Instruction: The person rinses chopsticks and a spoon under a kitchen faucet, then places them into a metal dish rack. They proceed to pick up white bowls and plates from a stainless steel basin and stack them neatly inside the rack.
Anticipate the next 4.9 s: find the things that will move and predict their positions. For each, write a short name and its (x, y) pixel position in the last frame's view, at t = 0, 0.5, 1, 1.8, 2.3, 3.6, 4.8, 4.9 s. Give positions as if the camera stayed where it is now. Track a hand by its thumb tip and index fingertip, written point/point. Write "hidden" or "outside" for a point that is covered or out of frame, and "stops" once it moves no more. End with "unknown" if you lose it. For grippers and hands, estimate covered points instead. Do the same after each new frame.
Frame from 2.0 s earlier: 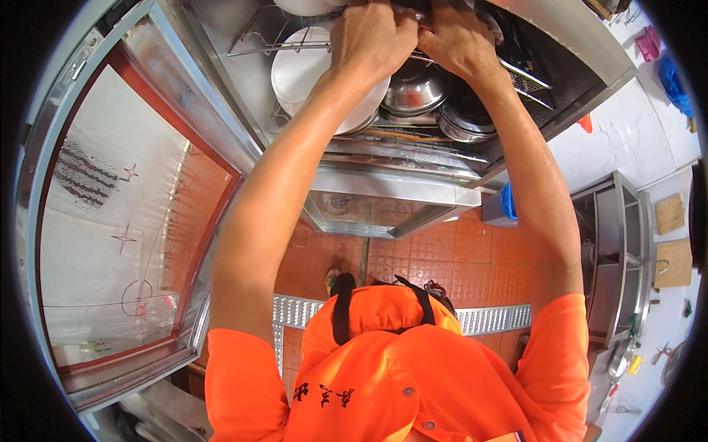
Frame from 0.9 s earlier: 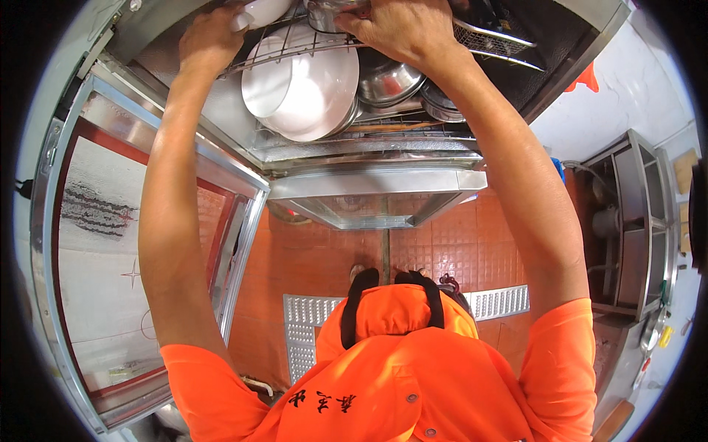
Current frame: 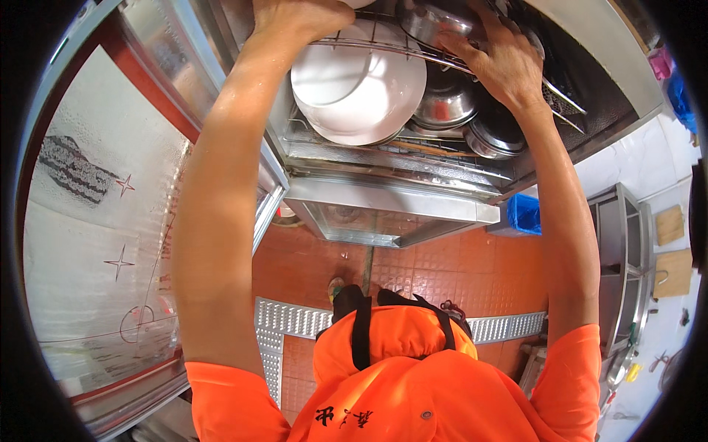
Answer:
white ceramic pot with handle: (354, 3) outside outside hidden hidden hidden hidden hidden
left hand: outside outside outside (456, 349)/(458, 347) (522, 349)/(521, 350) (625, 348)/(624, 350) (617, 369)/(618, 364) (617, 369)/(618, 364)
right hand: (447, 37)/outside (432, 34)/(464, 2) (483, 69)/(508, 36) (493, 352)/(491, 346) (538, 374)/(535, 370) (615, 379)/(613, 381) stops

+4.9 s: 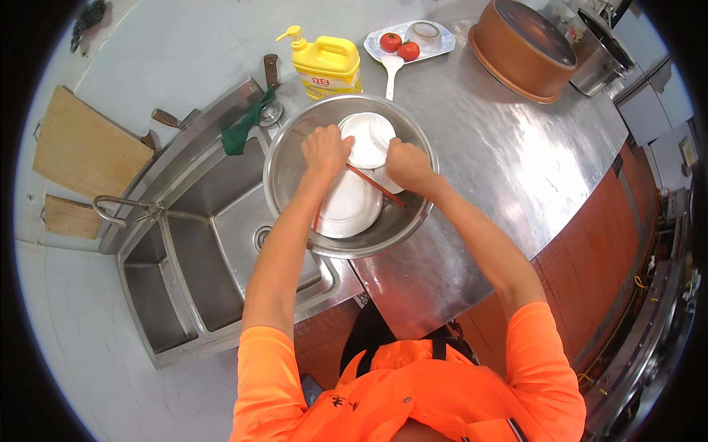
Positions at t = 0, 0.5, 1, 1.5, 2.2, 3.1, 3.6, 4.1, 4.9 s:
white bowl: (366, 139) (365, 137) (338, 137) (311, 142) (315, 154) (358, 186) (356, 188) (350, 184) (262, 216)
white ceramic spoon: hidden (402, 132) (401, 129) (387, 142) (394, 145) (363, 185) (362, 192) (353, 210) (272, 246)
white ceramic spoon: hidden (416, 130) (421, 132) (403, 148) (411, 156) (378, 195) hidden hidden (390, 160)
left hand: (350, 139)/(336, 142) (343, 131)/(336, 133) (317, 145)/(314, 128) (300, 149)/(317, 129) (304, 165)/(314, 133) (344, 179)/(339, 171) (351, 192)/(339, 177) (352, 208)/(352, 192) (271, 235)/(264, 209)
right hand: (394, 158)/(396, 157) (415, 150)/(407, 158) (408, 147)/(407, 158) (394, 159)/(394, 168) (403, 157)/(398, 171) (376, 194)/(386, 198) (376, 199)/(388, 205) (366, 206)/(363, 221) (410, 151)/(407, 153)

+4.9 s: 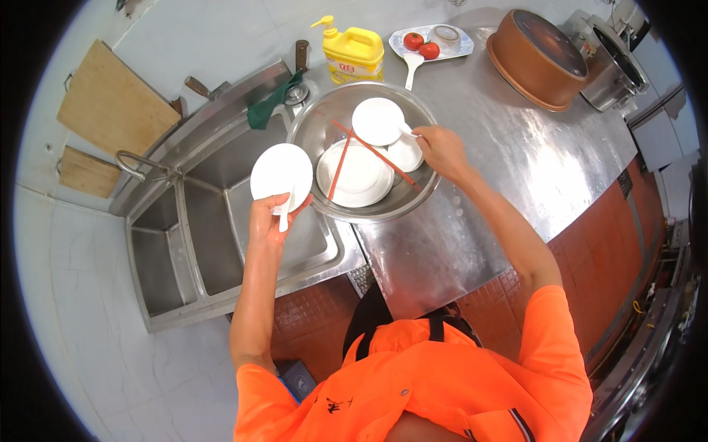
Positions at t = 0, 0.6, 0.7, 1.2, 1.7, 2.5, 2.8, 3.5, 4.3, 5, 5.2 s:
white bowl: (281, 177) (279, 224) (279, 229) (289, 235) (293, 238) (295, 238) (297, 244) (312, 258) (304, 269) stops
white ceramic spoon: (285, 208) (282, 254) (281, 259) (292, 264) (295, 267) (299, 267) (302, 270) (312, 294) (303, 305) stops
small white dish: (405, 154) (405, 154) (405, 154) (400, 151) (406, 157) (386, 156) (331, 184) (291, 261) (292, 267) stops
red chopsticks: (338, 168) (338, 168) (338, 168) (338, 168) (338, 168) (338, 168) (338, 168) (338, 168) (342, 169) (316, 171) (316, 171)
left hand: (287, 196)/(282, 175) (280, 240)/(281, 224) (281, 246)/(281, 229) (289, 251)/(290, 232) (294, 255)/(294, 236) (295, 255)/(286, 235) (297, 261)/(297, 240) (311, 264)/(311, 246) (301, 275)/(298, 259) stops
right hand: (422, 136)/(418, 138) (412, 123)/(401, 122) (414, 120)/(401, 120) (421, 163)/(423, 163) (427, 163)/(429, 163) (411, 136)/(401, 137) (370, 168)/(367, 167) (335, 277)/(324, 273) (367, 191)/(364, 189) (356, 168)/(330, 162) (353, 170)/(333, 164)

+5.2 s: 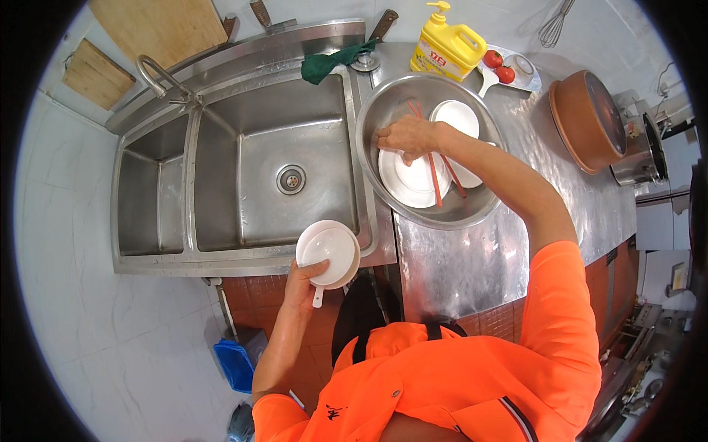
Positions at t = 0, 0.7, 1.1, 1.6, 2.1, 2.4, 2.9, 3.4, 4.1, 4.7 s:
white bowl: (331, 257) (331, 258) (331, 257) (336, 255) (334, 250) (323, 226) (333, 242) (350, 373) outside outside
white ceramic spoon: (319, 296) (320, 296) (321, 293) (325, 292) (321, 288) (311, 263) (321, 283) (365, 396) outside outside
small white dish: (326, 252) (326, 253) (327, 251) (332, 251) (330, 245) (316, 221) (325, 237) (345, 375) outside outside
large white plate: (415, 172) (418, 175) (418, 176) (415, 176) (413, 128) (452, 122) (456, 154) (394, 270) outside outside
left hand: (327, 263)/(324, 244) (327, 264)/(325, 245) (329, 262)/(329, 244) (333, 261)/(332, 242) (330, 257)/(330, 239) (321, 233)/(324, 220) (329, 249)/(336, 231) (356, 385)/(340, 360) outside outside
right hand: (407, 161)/(389, 148) (409, 159)/(389, 152) (401, 157)/(390, 161) (408, 150)/(393, 154) (444, 122)/(435, 105) (481, 132)/(471, 124) (486, 168)/(479, 156) (443, 291)/(450, 273) outside outside

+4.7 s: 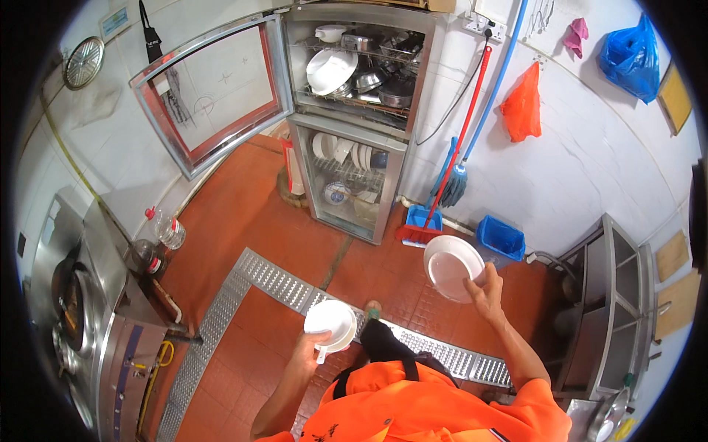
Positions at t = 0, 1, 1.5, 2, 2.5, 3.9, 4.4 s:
white bowl: (332, 327) (318, 166) (296, 158) (302, 160) (298, 160) (297, 156) (299, 129)
white ceramic spoon: (322, 356) (295, 179) (272, 169) (279, 172) (276, 173) (274, 167) (278, 145)
small white dish: (329, 324) (317, 163) (296, 155) (303, 158) (298, 158) (298, 153) (298, 126)
large white plate: (455, 269) (344, 61) (368, 41) (390, 42) (391, 36) (373, 35) (346, 30)
left hand: (329, 331)/(332, 320) (310, 166)/(320, 166) (290, 154)/(302, 159) (296, 157)/(307, 159) (293, 158)/(303, 159) (292, 152)/(302, 156) (293, 128)/(301, 126)
right hand: (468, 280)/(476, 270) (371, 65)/(374, 69) (389, 41)/(390, 42) (407, 36)/(403, 31) (402, 23)/(398, 19) (386, 39)/(381, 38) (302, 103)/(303, 93)

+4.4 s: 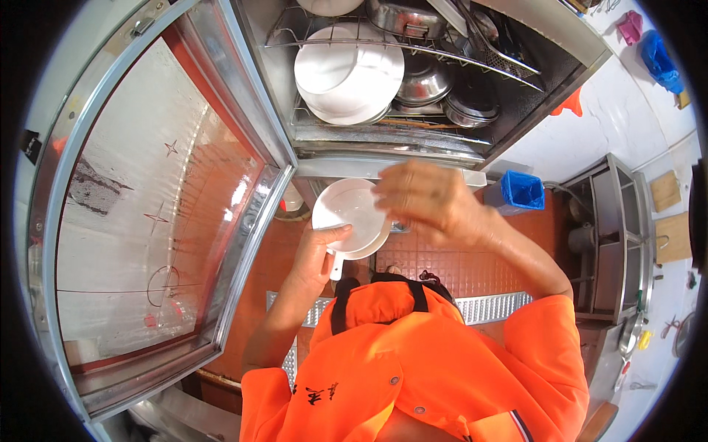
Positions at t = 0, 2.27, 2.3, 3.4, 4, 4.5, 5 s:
white bowl: (353, 221) (339, 223) (340, 223) (327, 221) (324, 219) (328, 227) (343, 215)
white ceramic spoon: (337, 266) (327, 243) (327, 243) (316, 240) (313, 238) (319, 243) (335, 233)
small white dish: (348, 214) outside outside outside outside hidden hidden
left hand: (348, 229)/(346, 205) (334, 235)/(343, 213) (334, 235)/(343, 213) (320, 235)/(331, 213) (320, 231)/(329, 210) (322, 239)/(329, 221) (340, 227)/(342, 208)
right hand: (393, 219)/(384, 195) outside outside outside outside (393, 16)/outside (385, 4)/outside

